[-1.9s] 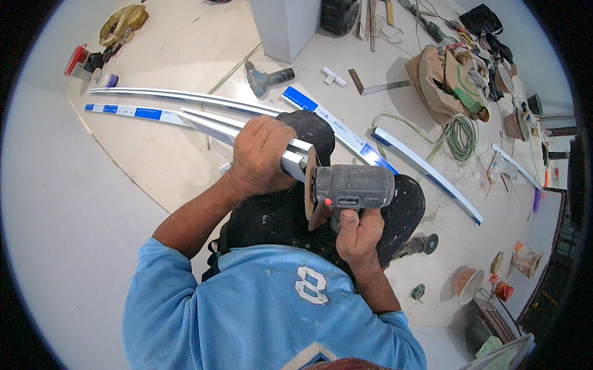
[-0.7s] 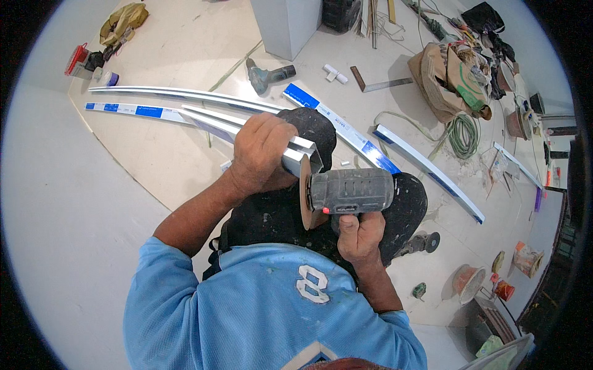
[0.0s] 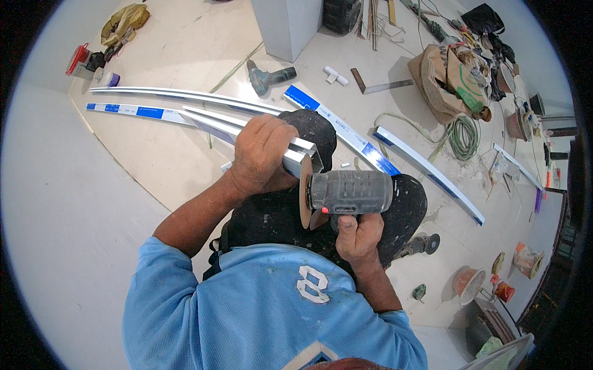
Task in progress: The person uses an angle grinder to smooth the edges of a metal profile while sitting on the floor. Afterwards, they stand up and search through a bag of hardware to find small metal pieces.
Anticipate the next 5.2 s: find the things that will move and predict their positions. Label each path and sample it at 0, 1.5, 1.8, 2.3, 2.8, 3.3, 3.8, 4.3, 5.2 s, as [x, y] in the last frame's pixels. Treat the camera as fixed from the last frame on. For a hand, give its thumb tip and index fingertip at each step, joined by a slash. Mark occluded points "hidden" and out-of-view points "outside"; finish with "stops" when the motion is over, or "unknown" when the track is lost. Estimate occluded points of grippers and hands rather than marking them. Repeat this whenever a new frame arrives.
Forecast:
gray cordless angle grinder: [349, 192] [352, 198] [351, 193] [350, 193] [351, 192] [370, 180] [368, 166] [364, 165] [363, 165]
right hand: [338, 216]/[344, 191] [344, 221]/[340, 202] [342, 218]/[342, 195] [339, 219]/[343, 194] [341, 217]/[343, 193] [359, 202]/[367, 183] [353, 187]/[376, 172] [341, 187]/[369, 171] [339, 187]/[366, 170]

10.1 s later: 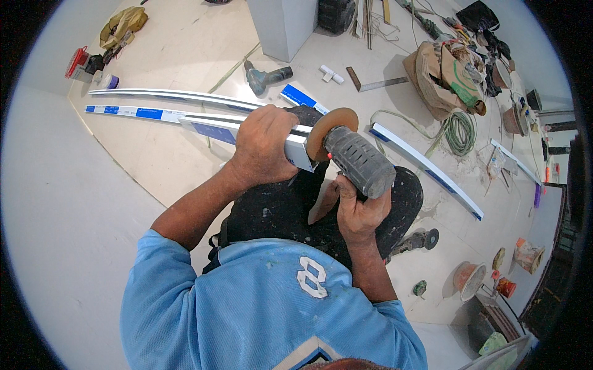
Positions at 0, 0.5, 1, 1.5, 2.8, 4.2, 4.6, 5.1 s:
gray cordless angle grinder: [357, 160] [357, 159] [362, 156] [359, 159] [352, 179] [343, 187] [340, 184] [336, 180]
white metal profile with blue film: [230, 130] [230, 131] [230, 130] [231, 130] [234, 127] [222, 166] [232, 152] [231, 151]
left hand: [301, 153]/[297, 123] [301, 153]/[297, 123] [300, 152]/[298, 124] [300, 154]/[298, 124] [295, 154]/[294, 119] [278, 179]/[278, 150] [294, 174]/[287, 143] [296, 172]/[287, 141]
right hand: [333, 180]/[362, 164] [333, 180]/[363, 165] [338, 176]/[369, 164] [335, 178]/[366, 164] [373, 181]/[343, 185] [370, 189]/[333, 197] [368, 186]/[333, 192] [360, 184]/[328, 186]

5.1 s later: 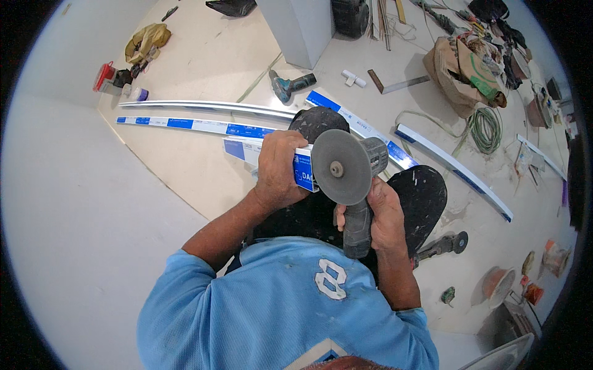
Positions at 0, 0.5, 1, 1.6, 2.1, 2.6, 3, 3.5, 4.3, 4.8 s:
gray cordless angle grinder: [354, 177] [357, 175] [355, 177] [364, 178] [364, 177] [366, 177] [365, 180] [376, 174] [376, 204] [377, 204]
white metal profile with blue film: [255, 153] [255, 154] [254, 154] [254, 155] [254, 153] [255, 152] [255, 152] [257, 153] [255, 170] [255, 168]
left hand: [318, 172]/[306, 142] [319, 174]/[309, 145] [319, 175]/[309, 143] [309, 167]/[304, 141] [311, 169]/[306, 141] [312, 172]/[307, 143] [312, 171]/[309, 143] [313, 175]/[313, 144] [313, 184]/[317, 156] [311, 186]/[317, 157]
right hand: [378, 180]/[347, 184] [380, 180]/[350, 182] [375, 181]/[348, 182] [389, 183]/[357, 188] [390, 181]/[358, 187] [391, 180]/[360, 185] [391, 182]/[358, 189] [405, 177]/[370, 181] [362, 230]/[372, 208] [362, 229]/[371, 205]

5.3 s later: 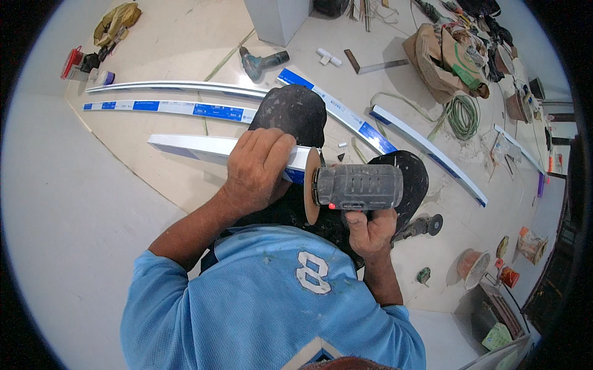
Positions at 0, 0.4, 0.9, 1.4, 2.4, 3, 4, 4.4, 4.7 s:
gray cordless angle grinder: [357, 187] [356, 185] [354, 183] [361, 191] [353, 198] stops

